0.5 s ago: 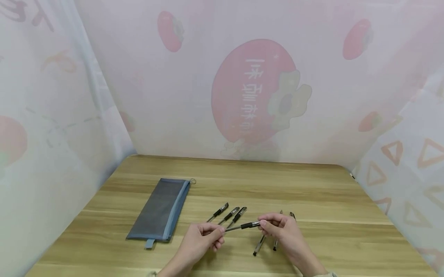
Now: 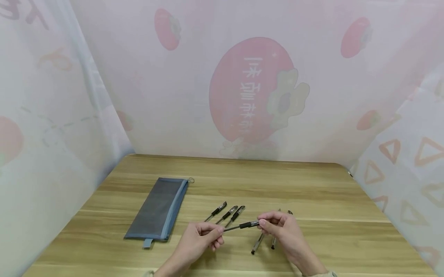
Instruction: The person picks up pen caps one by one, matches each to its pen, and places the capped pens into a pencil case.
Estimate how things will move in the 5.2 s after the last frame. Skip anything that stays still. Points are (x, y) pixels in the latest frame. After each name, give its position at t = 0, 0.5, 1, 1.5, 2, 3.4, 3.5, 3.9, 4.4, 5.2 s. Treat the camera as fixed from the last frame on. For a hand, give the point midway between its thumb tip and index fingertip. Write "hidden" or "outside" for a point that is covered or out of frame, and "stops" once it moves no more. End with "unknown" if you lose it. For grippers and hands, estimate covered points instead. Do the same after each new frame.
clear pen with black grip: (236, 227) (234, 228) (235, 227) (235, 226) (236, 226) (245, 227) (245, 227) stops
clear pen cap with black clip: (255, 223) (254, 225) (254, 224) (255, 223) (255, 222) (262, 220) (262, 220) (261, 220) (258, 213) (257, 211)
left hand: (219, 231) (218, 228) (219, 228) (219, 228) (220, 229) (227, 233) (225, 232) (225, 232) (226, 229) (231, 237)
right hand: (252, 220) (251, 223) (251, 222) (251, 219) (251, 220) (257, 217) (257, 216) (257, 216) (255, 210) (252, 209)

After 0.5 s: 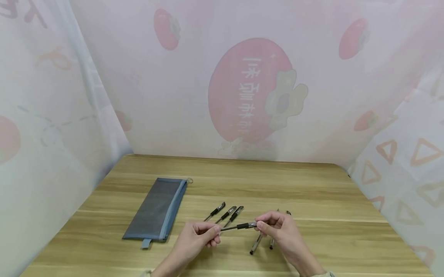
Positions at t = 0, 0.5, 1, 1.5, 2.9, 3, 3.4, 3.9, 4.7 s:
clear pen with black grip: (233, 228) (234, 227) (234, 226) (234, 226) (244, 227) (244, 227) stops
clear pen cap with black clip: (253, 225) (253, 224) (253, 223) (253, 222) (260, 220) (260, 220) (260, 220) (257, 214) (255, 211)
left hand: (217, 229) (218, 228) (218, 228) (218, 229) (226, 233) (224, 232) (223, 233) (224, 230) (229, 237)
right hand: (249, 223) (249, 222) (249, 219) (250, 220) (256, 217) (255, 217) (255, 216) (254, 210) (251, 209)

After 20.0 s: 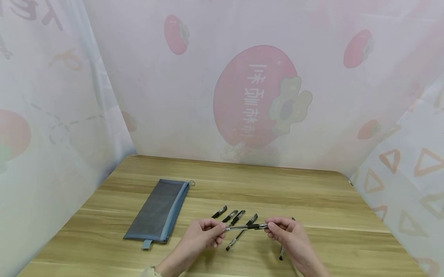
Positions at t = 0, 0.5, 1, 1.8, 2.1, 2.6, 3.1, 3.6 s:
clear pen with black grip: (244, 227) (246, 226) (247, 227) (248, 227) (256, 227) (267, 226) (260, 230) (259, 231)
clear pen cap with black clip: (264, 226) (266, 224) (267, 225) (268, 224) (275, 221) (279, 214) (272, 218) (271, 220)
left hand: (222, 227) (223, 224) (225, 227) (226, 227) (235, 231) (251, 241) (242, 244) (242, 245)
right hand: (260, 224) (262, 221) (264, 221) (264, 222) (271, 219) (276, 210) (268, 214) (266, 217)

